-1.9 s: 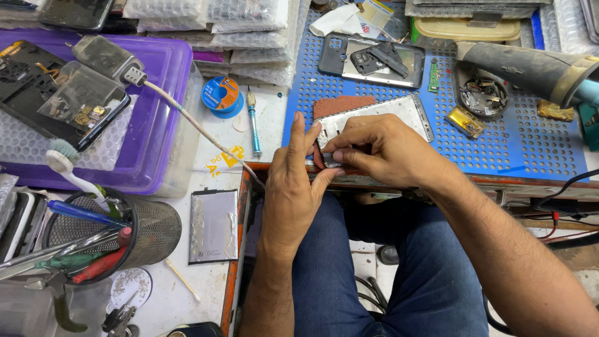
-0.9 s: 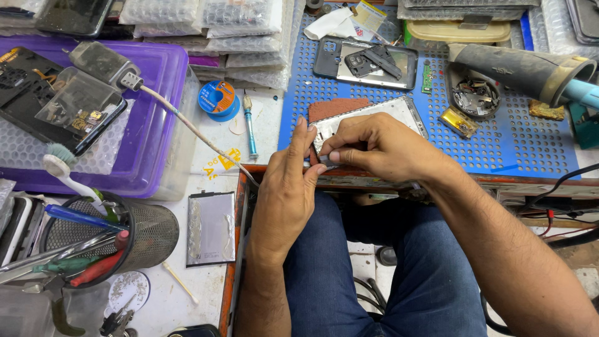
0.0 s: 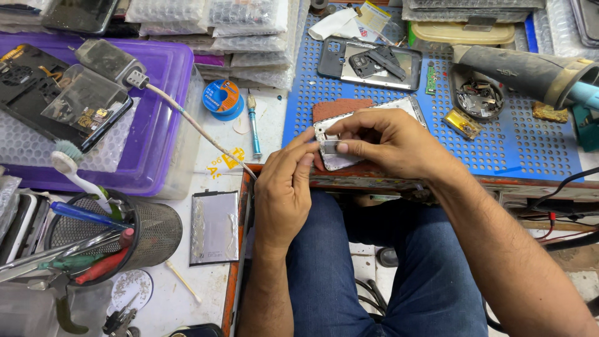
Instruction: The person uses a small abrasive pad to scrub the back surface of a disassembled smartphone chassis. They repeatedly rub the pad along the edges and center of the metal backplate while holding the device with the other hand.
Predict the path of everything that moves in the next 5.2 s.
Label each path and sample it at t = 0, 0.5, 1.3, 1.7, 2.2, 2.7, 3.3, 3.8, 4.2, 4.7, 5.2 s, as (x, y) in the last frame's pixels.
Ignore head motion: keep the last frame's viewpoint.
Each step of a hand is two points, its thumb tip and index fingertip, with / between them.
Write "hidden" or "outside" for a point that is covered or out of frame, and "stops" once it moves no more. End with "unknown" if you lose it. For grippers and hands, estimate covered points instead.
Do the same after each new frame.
small dark gray abrasive pad: (330, 147) (331, 154) (331, 157) (332, 164) (330, 161) (341, 157) (338, 157) (334, 162) stops
left hand: (314, 152)/(316, 138) (323, 166)/(312, 125) (323, 166)/(309, 125) (322, 166)/(308, 125) (329, 170)/(309, 125) (336, 181)/(309, 126) (341, 175)/(327, 142) stops
right hand: (341, 147)/(332, 135) (340, 157)/(334, 149) (341, 156)/(333, 150) (343, 165)/(333, 156) (341, 162)/(332, 154) (349, 157)/(343, 153) (348, 157)/(343, 151) (349, 165)/(335, 157) (349, 166)/(338, 157) (347, 161)/(336, 151) (350, 166)/(334, 154)

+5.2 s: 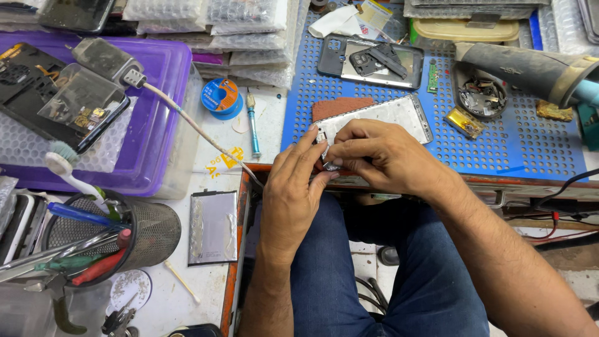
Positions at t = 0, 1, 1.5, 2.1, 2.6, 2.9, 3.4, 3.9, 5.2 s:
silver smartphone chassis: (373, 130) (371, 132) (371, 133) (378, 131) (436, 85) (360, 165) (355, 169) stops
small dark gray abrasive pad: (328, 164) (337, 158) (342, 140) hidden hidden hidden (352, 120) (321, 121) (325, 117)
left hand: (334, 175)/(324, 141) (334, 175)/(323, 141) (334, 177)/(320, 139) (344, 182)/(287, 120) (340, 180)/(286, 127) (312, 195)/(370, 168) (317, 180)/(378, 175) (317, 178)/(377, 169) (317, 178)/(381, 169)
right hand: (347, 167)/(331, 155) (348, 161)/(336, 153) (354, 142)/(346, 134) (383, 163)/(358, 99) (449, 56)/(406, 74) (338, 171)/(368, 133) (360, 131)/(362, 103) (330, 123)/(330, 115) (332, 121)/(338, 113)

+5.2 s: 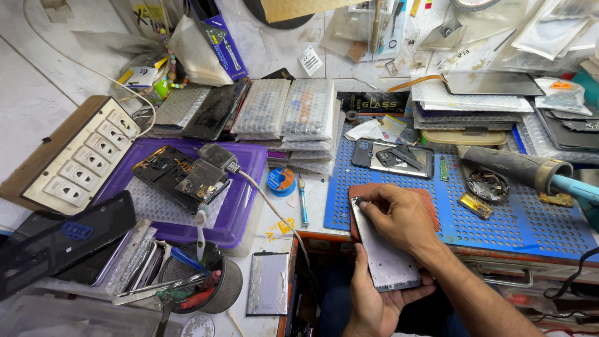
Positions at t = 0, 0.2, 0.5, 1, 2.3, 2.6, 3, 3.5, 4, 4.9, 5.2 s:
silver smartphone chassis: (385, 242) (384, 242) (394, 246) (401, 247) stops
small dark gray abrasive pad: (358, 201) (358, 203) (378, 196) (383, 201) stops
left hand: (354, 248)/(406, 243) (354, 246)/(406, 244) (359, 247)/(413, 252) (367, 246)/(425, 256) stops
right hand: (364, 204)/(368, 199) (363, 203)/(366, 198) (383, 198)/(383, 192) (389, 205)/(391, 197) (389, 206)/(390, 199) (390, 204)/(390, 199) (390, 204)/(391, 200) (391, 203)/(391, 198) (388, 201)/(387, 193) stops

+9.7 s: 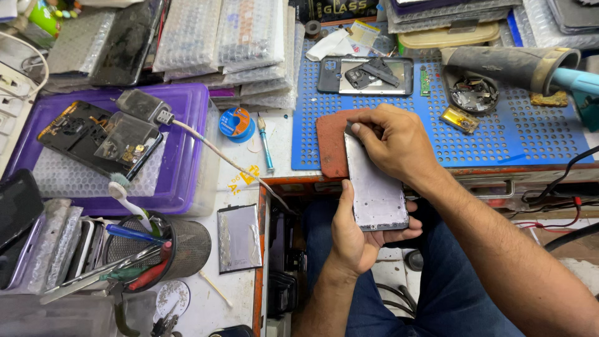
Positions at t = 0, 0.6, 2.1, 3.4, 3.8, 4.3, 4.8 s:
small dark gray abrasive pad: (350, 128) (349, 136) (349, 138) (346, 134) (345, 135) (349, 144) (347, 135)
right hand: (355, 127)/(353, 118) (352, 132)/(351, 125) (352, 137)/(353, 132) stops

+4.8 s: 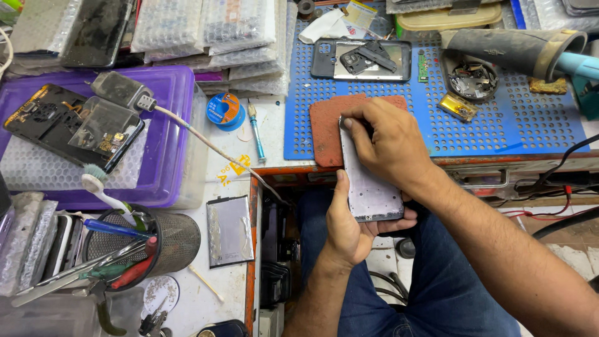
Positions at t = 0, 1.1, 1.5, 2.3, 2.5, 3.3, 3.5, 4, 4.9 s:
small dark gray abrasive pad: (343, 122) (340, 121) (342, 126) (341, 116) (343, 127) (343, 111) (370, 109) (346, 127) (349, 125)
right hand: (349, 125)/(352, 119) (346, 123)/(348, 117) (346, 124)/(350, 119) (347, 120)/(350, 116) (344, 120)/(348, 115) (349, 109)/(351, 101) (375, 116)/(373, 101) (353, 131)/(353, 121) (354, 126)/(357, 123)

